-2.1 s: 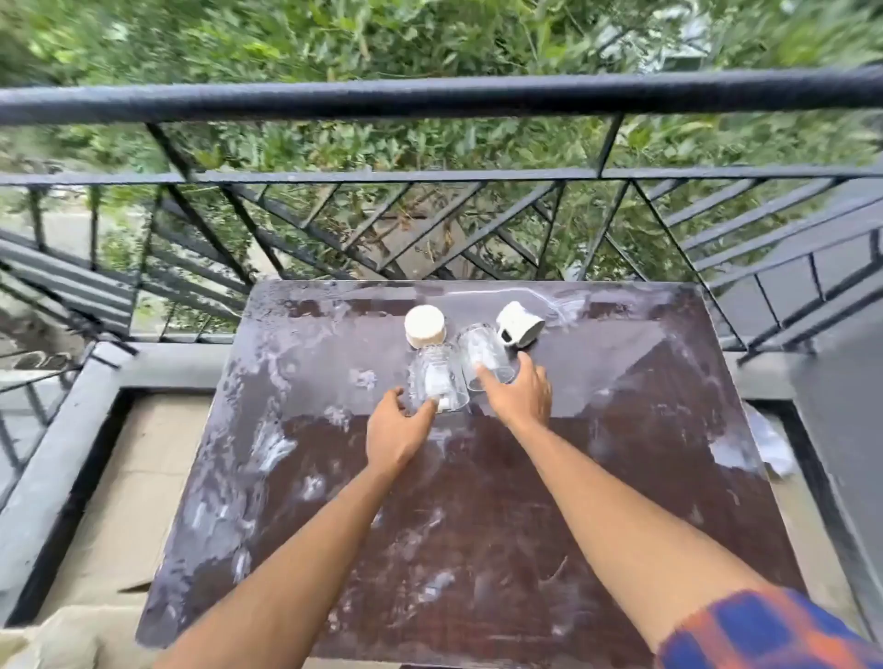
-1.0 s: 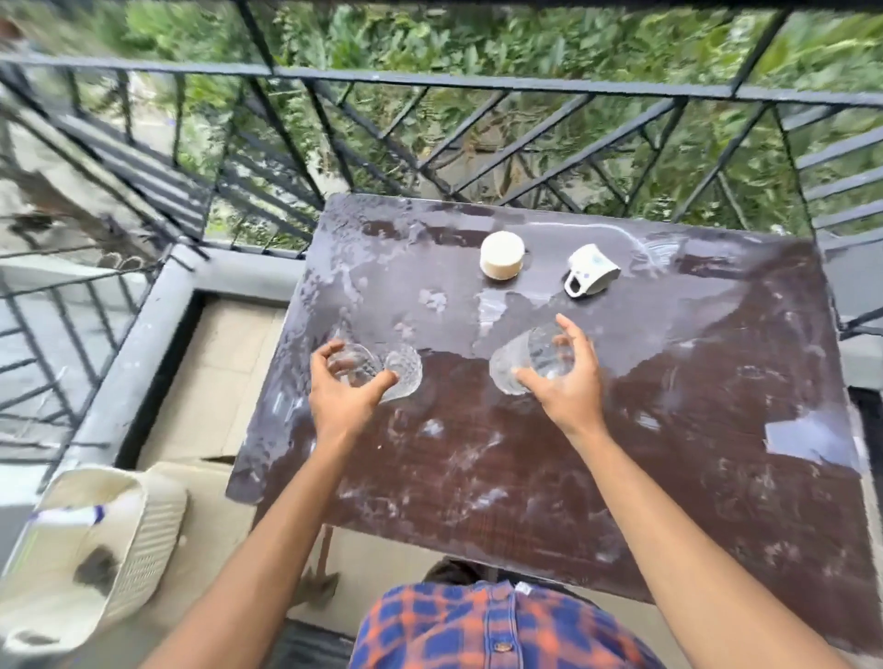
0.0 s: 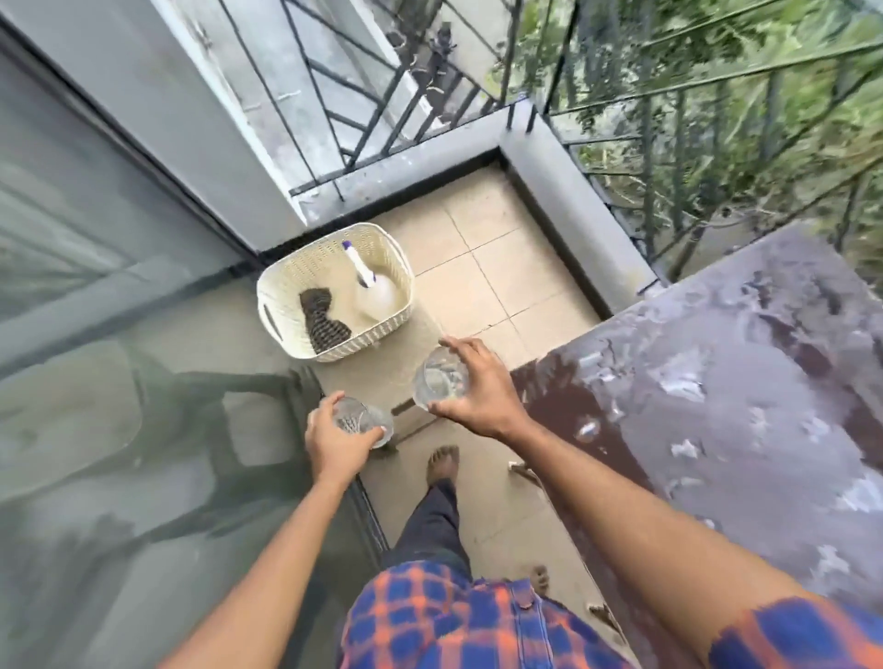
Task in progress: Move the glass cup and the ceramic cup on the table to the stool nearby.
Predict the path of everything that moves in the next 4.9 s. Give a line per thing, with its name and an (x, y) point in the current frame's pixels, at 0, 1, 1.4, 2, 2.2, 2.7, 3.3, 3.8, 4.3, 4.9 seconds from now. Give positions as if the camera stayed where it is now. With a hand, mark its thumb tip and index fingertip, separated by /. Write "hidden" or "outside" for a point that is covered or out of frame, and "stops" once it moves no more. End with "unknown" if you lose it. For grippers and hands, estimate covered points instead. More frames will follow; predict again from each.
clear glass cup: (363, 419) (339, 385) (340, 381) stops
clear glass cup: (441, 378) (388, 364) (384, 362) (388, 356) stops
cream handleless cup: outside outside outside outside outside outside outside outside (753, 390) (380, 427)
white ceramic cup with handle: outside outside outside outside outside outside outside outside outside (468, 370)
left hand: (384, 433)/(345, 397) (362, 390)/(328, 382) (366, 386)/(331, 377) (363, 389)/(343, 379) (396, 371)/(391, 361) (693, 451)/(704, 450) outside outside (779, 413)/(747, 364) (401, 428)/(353, 408)
right hand: (429, 408)/(440, 345) (398, 383)/(380, 343) (386, 387)/(378, 342) (404, 364)/(405, 322) (440, 343)/(444, 318) (789, 578)/(799, 563) outside outside outside (452, 390)/(461, 348)

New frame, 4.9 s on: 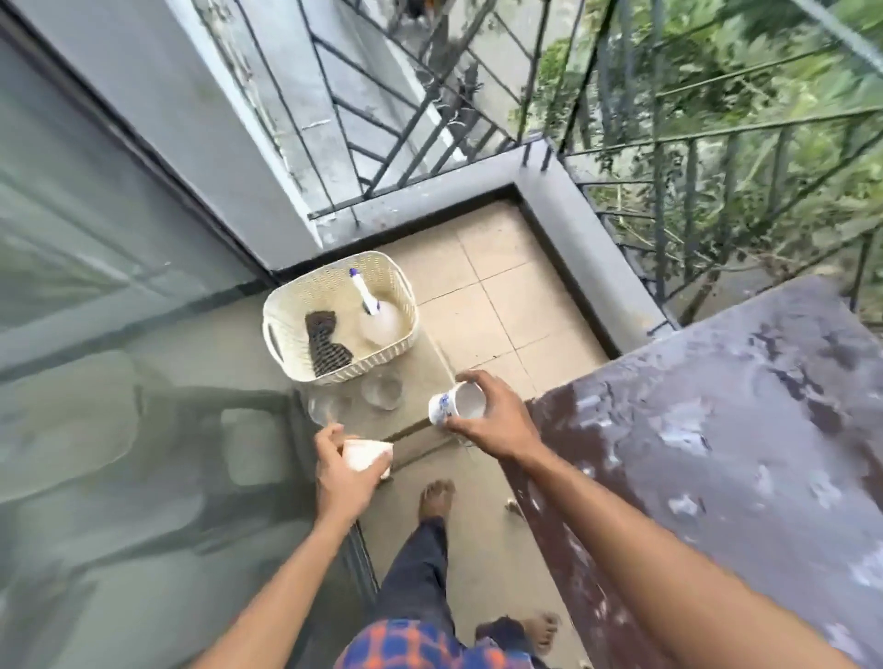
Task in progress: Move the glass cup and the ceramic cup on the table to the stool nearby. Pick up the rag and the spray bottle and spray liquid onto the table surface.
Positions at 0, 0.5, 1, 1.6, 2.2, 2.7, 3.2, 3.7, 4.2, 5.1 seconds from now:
cream handleless cup: (367, 457) (366, 443) (364, 424) (369, 416) stops
white ceramic cup with handle: (458, 404) (426, 369) (418, 367) stops
left hand: (389, 458)/(343, 435) (389, 450)/(347, 441) (389, 425)/(354, 424) (397, 420)/(358, 427) (399, 433)/(356, 435) (342, 453)/(311, 425) (350, 439)/(332, 417) (280, 428)/(272, 410) (325, 329)/(306, 317) (345, 334)/(327, 334)
right hand: (440, 424)/(454, 381) (415, 379)/(427, 358) (416, 383)/(420, 355) (421, 385)/(423, 345) (422, 388)/(422, 349) (427, 398)/(426, 359) (420, 392)/(430, 354) (436, 367)/(438, 335) (391, 315)/(377, 276) (358, 312)/(369, 282)

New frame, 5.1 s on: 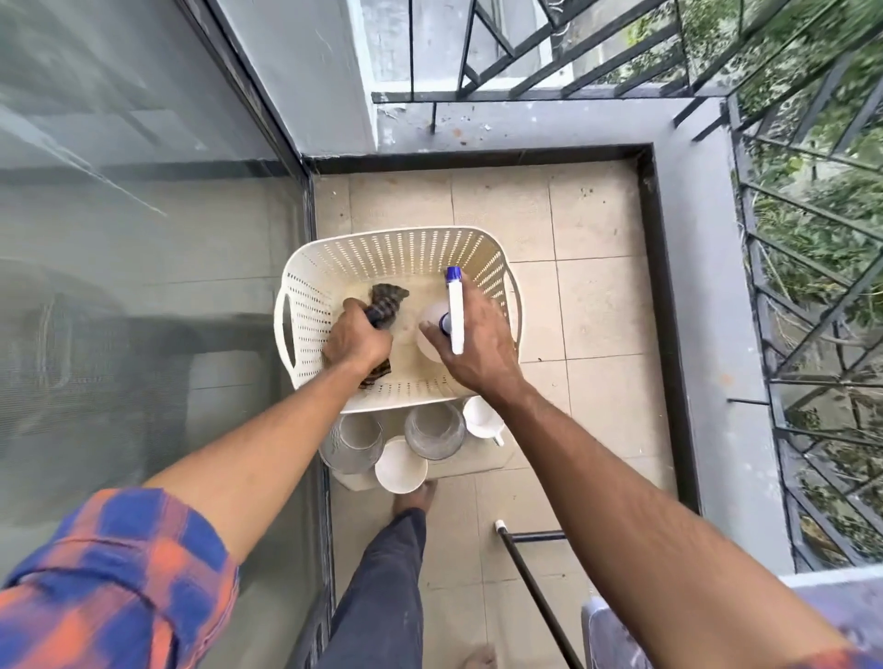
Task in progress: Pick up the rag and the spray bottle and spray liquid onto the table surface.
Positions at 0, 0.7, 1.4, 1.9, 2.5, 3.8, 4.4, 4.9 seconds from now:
dark checkered rag: (378, 324) (344, 309) outside outside outside outside outside outside
white spray bottle with blue nozzle: (447, 326) (522, 290) outside outside outside outside outside outside
left hand: (389, 325)/(363, 313) (379, 267)/(364, 271) outside outside outside outside outside outside
right hand: (426, 321)/(455, 275) (555, 206)/(544, 216) outside outside outside outside outside outside

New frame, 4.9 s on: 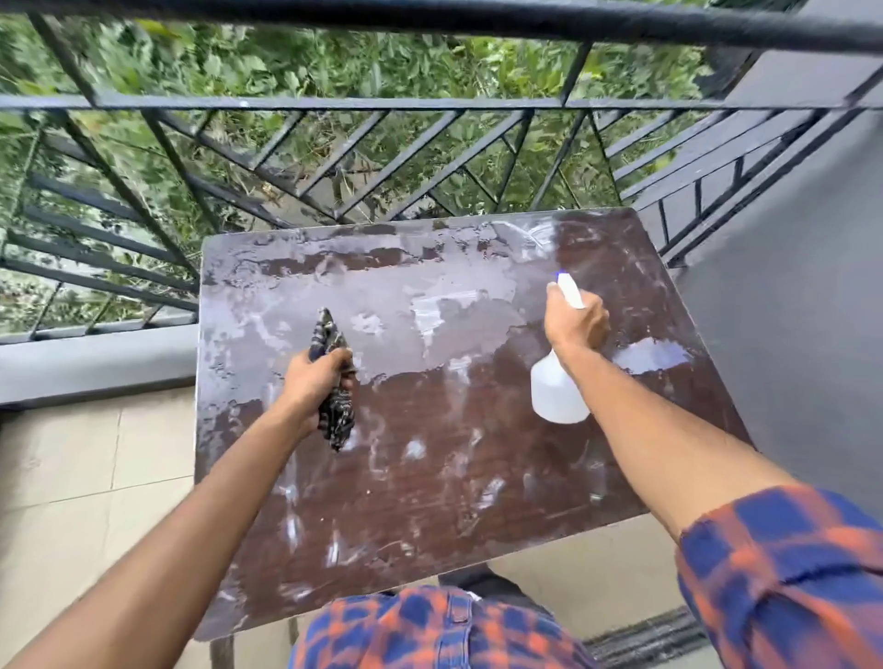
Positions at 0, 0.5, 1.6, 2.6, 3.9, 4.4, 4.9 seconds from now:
dark checkered rag: (333, 379) (427, 357) (509, 343) (239, 449) (356, 403) (482, 393) (521, 395)
white spray bottle with blue nozzle: (561, 364) (616, 347) (696, 352) (370, 407) (562, 419) (682, 402) (728, 407)
left hand: (350, 357)/(348, 361) (440, 336)/(439, 341) (526, 323)/(523, 326) (252, 413)/(250, 422) (373, 379)/(372, 386) (496, 373)/(494, 381) (537, 374)/(533, 378)
right hand: (553, 288)/(554, 307) (594, 282)/(592, 293) (692, 287)/(684, 301) (293, 351)/(318, 370) (524, 339)/(530, 364) (667, 324)/(663, 346) (707, 326)/(698, 357)

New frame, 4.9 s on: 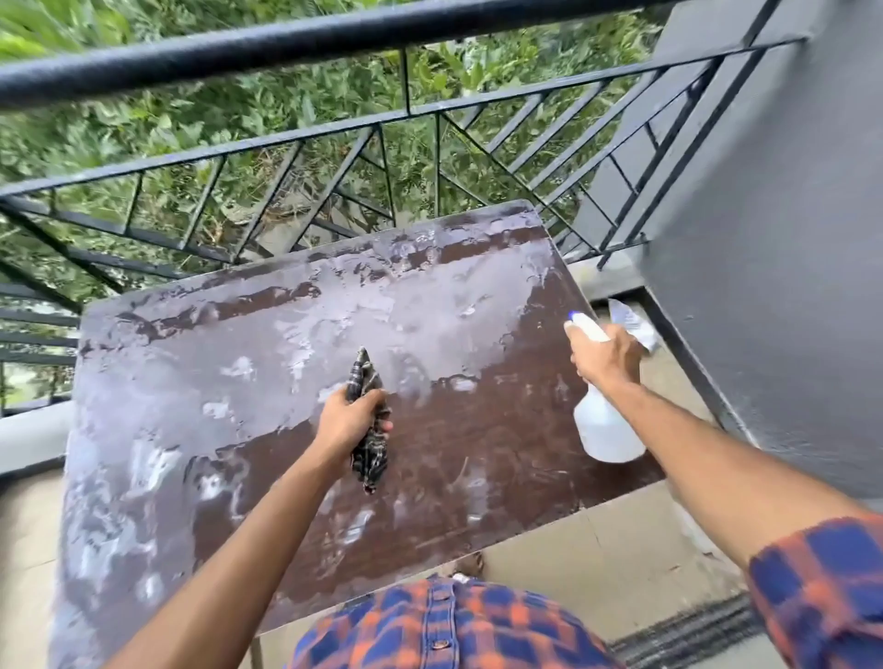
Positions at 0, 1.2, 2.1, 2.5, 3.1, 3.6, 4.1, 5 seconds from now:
dark checkered rag: (367, 421) (48, 631) (123, 590) (185, 554) (333, 515) (379, 514) (328, 541) outside
white spray bottle with blue nozzle: (604, 403) (186, 568) (331, 565) (436, 541) (620, 501) (679, 538) (607, 582) (276, 634)
left hand: (384, 397)/(381, 402) (58, 592)/(64, 591) (137, 552)/(133, 558) (202, 521)/(200, 527) (349, 489)/(348, 494) (394, 489)/(392, 496) (347, 510)/(342, 517) (81, 640)/(79, 643)
right hand: (568, 318)/(574, 352) (102, 522)/(130, 540) (267, 485)/(295, 508) (390, 455)/(406, 474) (589, 412)/(599, 433) (648, 448)/(654, 472) (581, 492)/(582, 520) (205, 572)/(226, 585)

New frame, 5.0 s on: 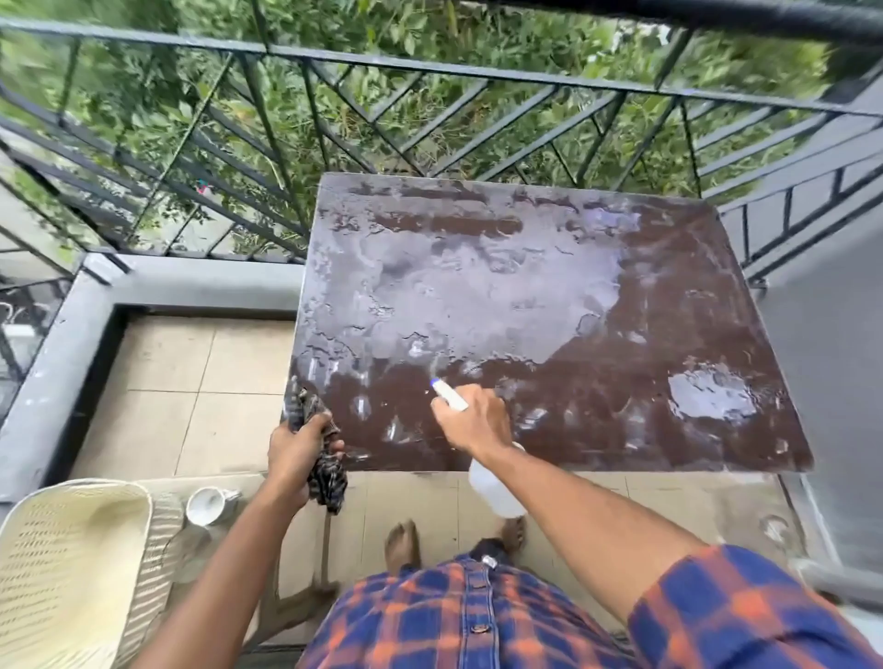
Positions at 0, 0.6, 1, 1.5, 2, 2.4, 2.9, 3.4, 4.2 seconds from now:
dark checkered rag: (316, 446) (265, 480) (287, 484) (318, 489) (381, 477) (438, 459) (505, 443) (569, 437) (601, 419)
white spray bottle with blue nozzle: (487, 465) (397, 494) (452, 529) (521, 552) (584, 571) (626, 572) (693, 565) (727, 555) (798, 584)
left hand: (330, 419)/(328, 420) (274, 448)/(274, 453) (297, 453)/(292, 457) (332, 457)/(330, 459) (399, 450)/(392, 455) (455, 438)/(453, 440) (522, 423)/(519, 425) (585, 421)/(580, 422) (623, 407)/(617, 408)
right hand: (439, 400)/(447, 417) (327, 446)/(347, 459) (385, 498)/(407, 509) (475, 498)/(493, 519) (547, 495)/(562, 525) (595, 495)/(602, 518) (666, 489)/(677, 519) (682, 491)/(708, 516) (797, 511)/(791, 534)

